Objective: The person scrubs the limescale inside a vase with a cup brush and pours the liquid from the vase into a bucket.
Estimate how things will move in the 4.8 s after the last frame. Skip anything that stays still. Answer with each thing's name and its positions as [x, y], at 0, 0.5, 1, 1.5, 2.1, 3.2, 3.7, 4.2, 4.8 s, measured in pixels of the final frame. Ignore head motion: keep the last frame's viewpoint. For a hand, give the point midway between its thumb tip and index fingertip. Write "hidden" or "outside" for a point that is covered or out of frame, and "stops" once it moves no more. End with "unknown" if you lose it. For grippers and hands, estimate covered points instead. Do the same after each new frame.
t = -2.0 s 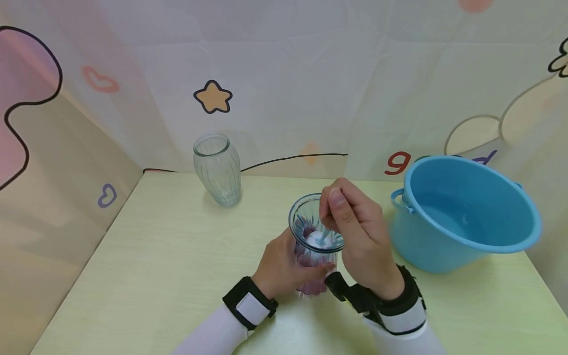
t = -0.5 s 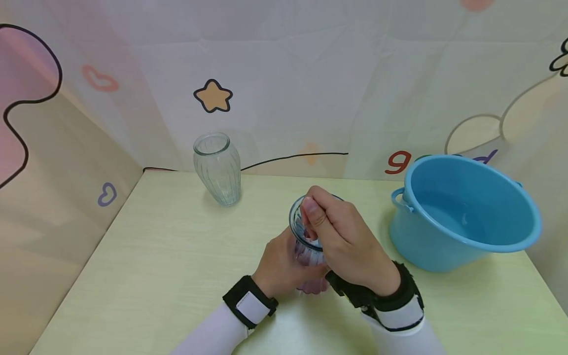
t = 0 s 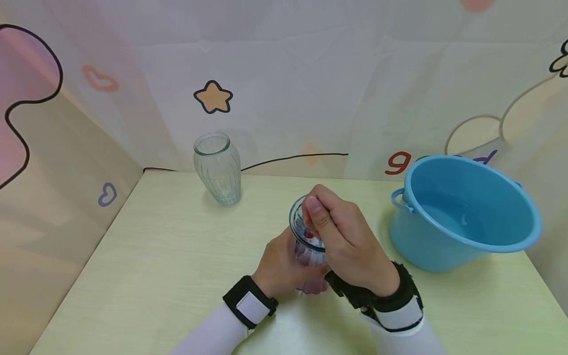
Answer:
cup brush with white sponge and blue handle: [317, 239] [333, 230] [330, 233] [321, 236] [319, 236] [326, 234] [335, 225] [333, 225] [320, 235]
right hand: [310, 212] [331, 208] [325, 201] [314, 202] [310, 205] [322, 196] [348, 187] [347, 185] [318, 196]

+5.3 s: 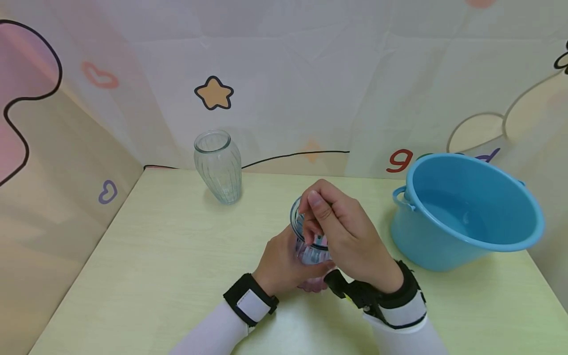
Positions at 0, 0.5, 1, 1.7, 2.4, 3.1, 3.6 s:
cup brush with white sponge and blue handle: [317, 238] [324, 236] [326, 234] [332, 225] [334, 215] [338, 209] [337, 209]
right hand: [309, 206] [312, 201] [327, 202] [343, 191] [343, 176] [350, 165] [352, 165]

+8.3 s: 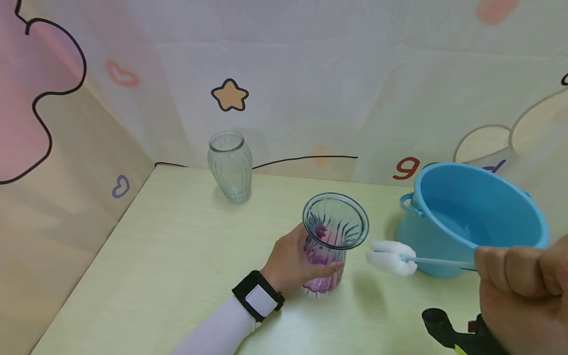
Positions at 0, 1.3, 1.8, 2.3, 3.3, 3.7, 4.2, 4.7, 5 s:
cup brush with white sponge and blue handle: [448, 263] [381, 221] [376, 219] [381, 225] [383, 248] [384, 251] stops
right hand: [536, 266] [399, 218] [392, 213] [386, 216] [399, 262] [402, 275] [404, 279] [395, 273] [374, 260]

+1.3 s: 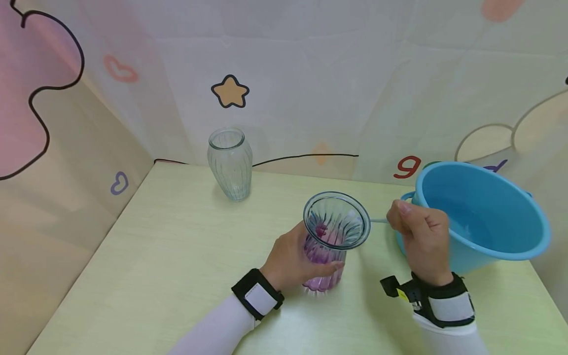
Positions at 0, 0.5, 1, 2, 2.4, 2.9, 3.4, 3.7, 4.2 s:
cup brush with white sponge and blue handle: [382, 221] [378, 219] [382, 225] [383, 248] [384, 250] stops
right hand: [401, 218] [393, 213] [387, 215] [399, 261] [402, 274] [404, 278] [395, 272] [375, 259] [342, 241]

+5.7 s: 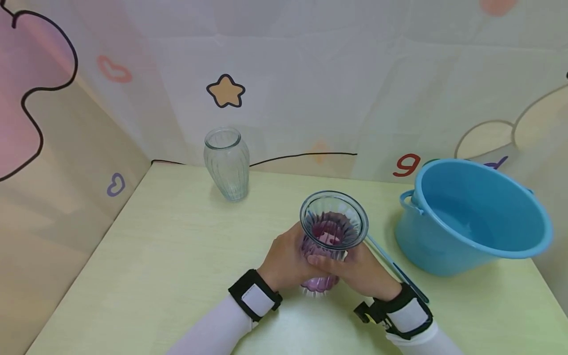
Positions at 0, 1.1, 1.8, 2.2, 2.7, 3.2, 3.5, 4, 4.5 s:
blue and purple ribbed glass vase: [328, 248] [330, 248] [381, 220] [401, 212] [406, 205] [407, 200] stops
left hand: [329, 242] [332, 242] [341, 241] [348, 230] [353, 214] [363, 205] [369, 202] stops
right hand: [320, 233] [322, 229] [397, 194] [424, 187] [433, 186] stops

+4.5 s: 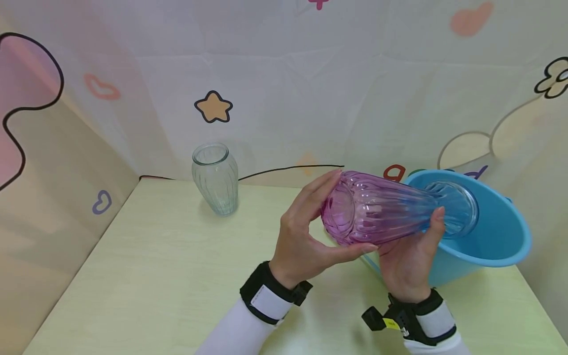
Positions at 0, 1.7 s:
blue and purple ribbed glass vase: [393, 210] [406, 213]
left hand: [355, 211] [351, 229]

